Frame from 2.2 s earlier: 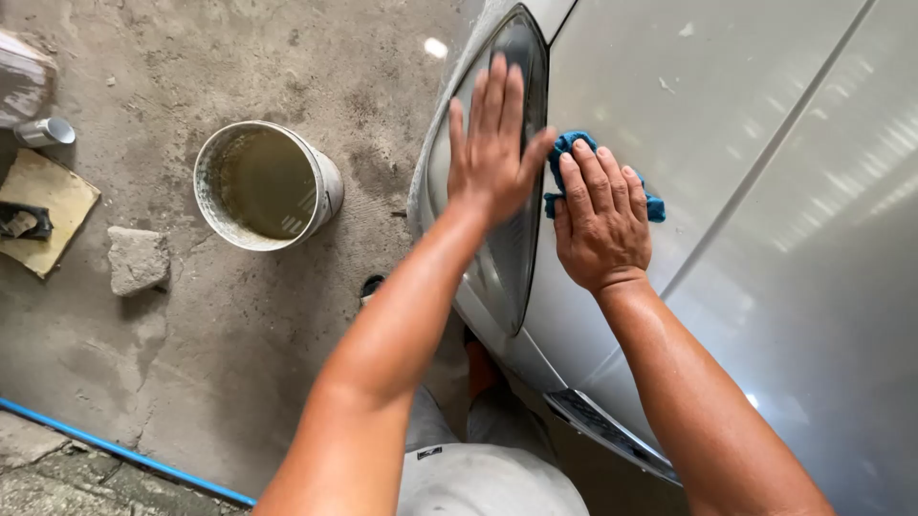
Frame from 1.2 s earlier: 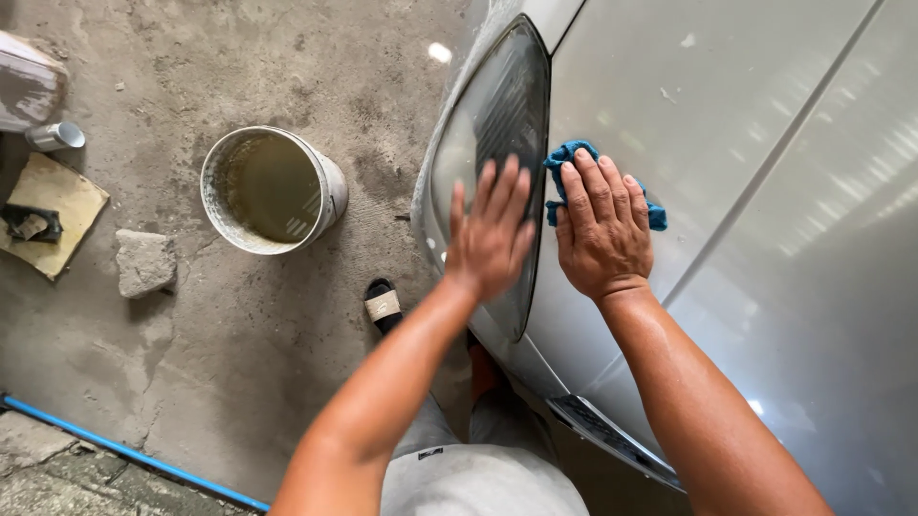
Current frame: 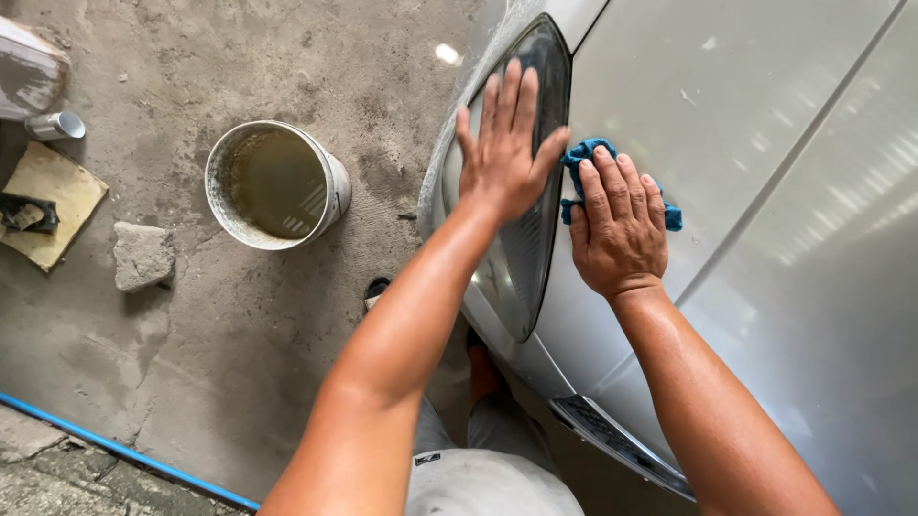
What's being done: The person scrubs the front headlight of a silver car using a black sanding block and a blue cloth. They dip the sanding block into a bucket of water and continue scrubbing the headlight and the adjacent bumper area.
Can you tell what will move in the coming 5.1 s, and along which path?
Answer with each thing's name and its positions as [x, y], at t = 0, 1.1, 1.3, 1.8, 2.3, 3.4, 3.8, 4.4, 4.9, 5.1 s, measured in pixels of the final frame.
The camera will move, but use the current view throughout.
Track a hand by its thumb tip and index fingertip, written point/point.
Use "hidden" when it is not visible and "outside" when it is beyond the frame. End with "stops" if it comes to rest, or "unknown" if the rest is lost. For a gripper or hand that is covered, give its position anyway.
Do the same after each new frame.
blue cloth: [608, 182] [608, 179] [607, 181] [607, 181] [609, 180] [604, 183] [607, 180] [553, 94] [485, 238] [526, 254]
black sanding block: hidden hidden hidden [508, 120] [518, 92] [480, 135] [486, 251] [487, 239] [409, 321] [398, 316]
left hand: [563, 133]/[527, 71] [559, 134]/[517, 70] [543, 194]/[506, 128] [549, 145]/[511, 85] [561, 118]/[518, 56] [523, 143]/[472, 103] [538, 276]/[479, 220] [512, 266]/[481, 219] [403, 347]/[411, 310] [396, 332]/[394, 290]
right hand: [577, 206]/[586, 163] [576, 204]/[587, 160] [576, 205]/[585, 161] [574, 206]/[585, 162] [577, 204]/[586, 161] [574, 206]/[583, 160] [575, 203]/[586, 160] [507, 130]/[517, 70] [461, 274]/[453, 253] [496, 290]/[475, 269]

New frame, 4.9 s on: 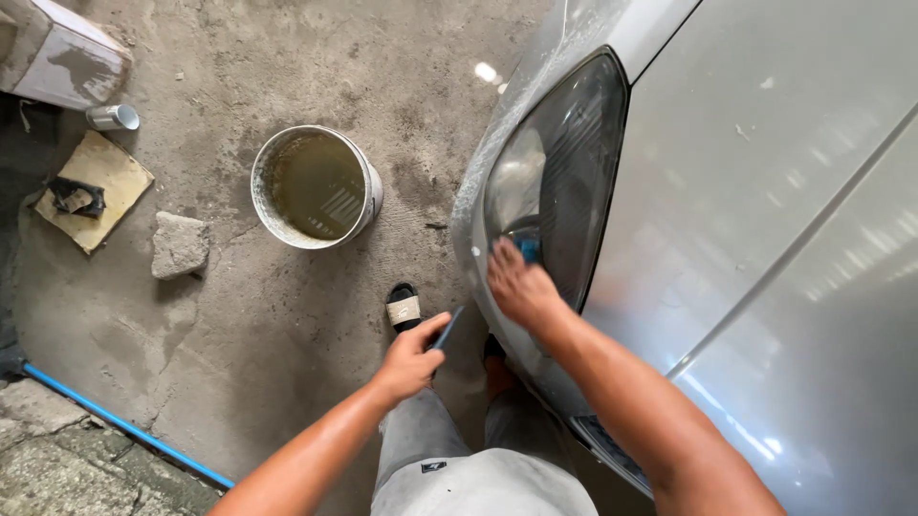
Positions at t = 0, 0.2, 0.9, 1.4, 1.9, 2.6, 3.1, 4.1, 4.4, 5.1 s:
blue cloth: [525, 252] [567, 270] [651, 140] [648, 139] [646, 139] [648, 139] [646, 139] [645, 140] [649, 132] [644, 140]
black sanding block: [446, 328] [436, 323] [483, 251] [527, 184] [504, 178] [540, 130] [570, 89] hidden hidden hidden
left hand: [440, 354]/[448, 317] [434, 338]/[433, 298] [575, 245]/[560, 198] [553, 208]/[532, 160] [524, 187]/[506, 157] [595, 105]/[577, 70] [596, 117]/[575, 77] [591, 142]/[553, 89] [555, 137]/[524, 114] [586, 131]/[555, 84]
right hand: [499, 285]/[492, 265] [535, 304]/[515, 282] [620, 160]/[647, 106] [620, 153]/[646, 101] [615, 162]/[642, 110] [618, 159]/[647, 106] [616, 161]/[643, 110] [618, 158]/[645, 108] stops

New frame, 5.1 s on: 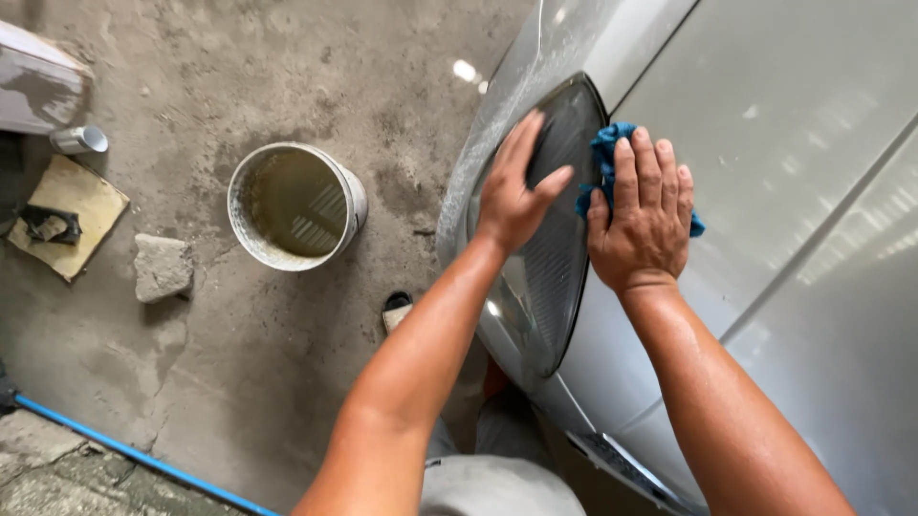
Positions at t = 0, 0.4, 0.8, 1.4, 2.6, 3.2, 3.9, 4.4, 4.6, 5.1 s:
blue cloth: [625, 176] [626, 175] [624, 176] [624, 175] [625, 175] [623, 175] [620, 176] [573, 144] [513, 183] [542, 360]
black sanding block: hidden hidden hidden [505, 227] [511, 276] [510, 321] [504, 316] [501, 314] [493, 323] [392, 387]
left hand: [565, 168]/[532, 113] [582, 215]/[530, 151] [555, 233]/[499, 186] [553, 265]/[503, 202] [563, 310]/[506, 248] [557, 340]/[498, 286] [565, 261]/[504, 204] [515, 325]/[489, 295] [499, 333]/[488, 302] [384, 388]/[399, 351]
right hand: [596, 188]/[622, 138] [593, 197]/[621, 146] [595, 194]/[621, 141] [596, 195]/[623, 144] [598, 193]/[624, 142] [595, 192]/[621, 139] [594, 194]/[620, 142] [487, 173]/[489, 118] [470, 234]/[455, 195] [512, 399]/[507, 389]

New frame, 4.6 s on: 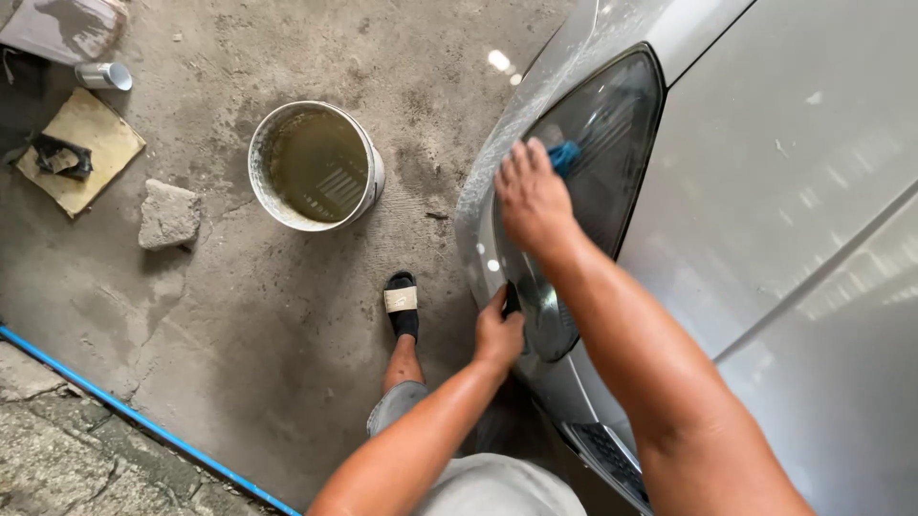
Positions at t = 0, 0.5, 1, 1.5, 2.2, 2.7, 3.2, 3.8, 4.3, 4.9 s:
blue cloth: [556, 158] [560, 341] [468, 397] [421, 442] [384, 387] [225, 246] [242, 211] [304, 141] [319, 192] [319, 164]
black sanding block: [511, 302] [408, 347] [437, 369] [397, 408] [375, 355] [237, 240] [237, 210] [286, 200] stops
left hand: [516, 313]/[508, 282] [400, 347]/[419, 312] [413, 374]/[445, 323] [381, 421]/[399, 379] [332, 343]/[357, 302] [191, 254]/[233, 239] [239, 220]/[242, 198] [290, 205]/[285, 202] [285, 203]/[276, 190] [288, 202]/[276, 192]
right hand: [505, 204]/[495, 164] [525, 377]/[519, 368] [464, 362]/[460, 361] [425, 402]/[419, 399] [373, 355]/[380, 324] [227, 235]/[231, 214] [226, 216]/[229, 181] [313, 169]/[299, 151] [329, 192]/[326, 188] [328, 185]/[335, 169]

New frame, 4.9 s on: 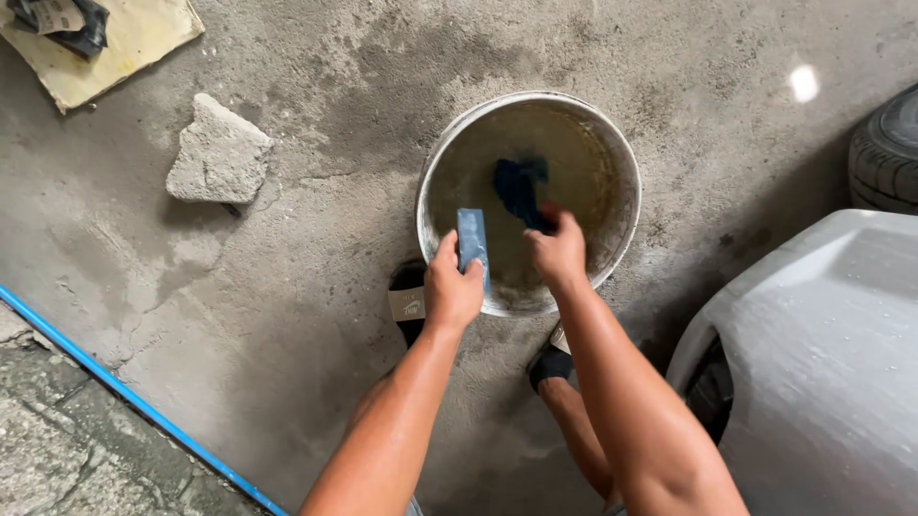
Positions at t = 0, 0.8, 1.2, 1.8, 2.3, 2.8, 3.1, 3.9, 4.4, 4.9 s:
blue cloth: [521, 189] [527, 253] [522, 235] [514, 270] [634, 492] outside hidden hidden hidden hidden
black sanding block: [472, 251] [517, 247] [506, 251] [453, 270] [611, 437] outside hidden hidden hidden hidden
left hand: [475, 260]/[454, 230] [535, 276]/[518, 232] [507, 273]/[507, 231] [457, 285]/[439, 251] [606, 499]/[617, 398] outside unknown
right hand: [527, 230]/[544, 206] [533, 254]/[557, 217] [535, 200]/[524, 222] [527, 289]/[525, 266] [738, 497]/[695, 379] unknown

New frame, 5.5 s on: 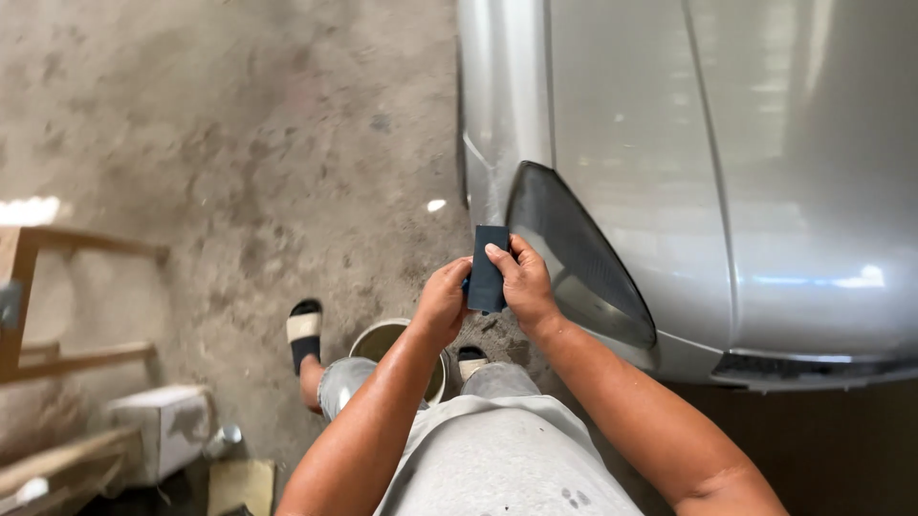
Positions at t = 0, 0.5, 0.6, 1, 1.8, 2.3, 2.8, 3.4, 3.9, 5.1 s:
blue cloth: hidden [555, 177] [548, 178] [586, 181] [639, 318] [601, 298] [556, 306] [572, 319] [695, 301] [705, 321]
black sanding block: [488, 268] [558, 190] [559, 193] [573, 294] [527, 319] [503, 305] [500, 331] [502, 340] [604, 303] [611, 305]
left hand: [469, 260]/[486, 259] [544, 173]/[550, 176] [542, 167]/[546, 171] [566, 185]/[578, 178] [591, 308]/[617, 327] [557, 280]/[577, 304] [522, 280]/[532, 299] [544, 293]/[552, 304] [660, 284]/[677, 304] [667, 310]/[689, 329]
right hand: [492, 247]/[487, 246] [577, 178]/[575, 174] [579, 189]/[579, 185] [592, 290]/[596, 285] [533, 323]/[543, 328] [510, 310]/[515, 326] [503, 334]/[513, 347] [508, 343]/[517, 357] [603, 291]/[613, 311] [604, 299]/[624, 308]

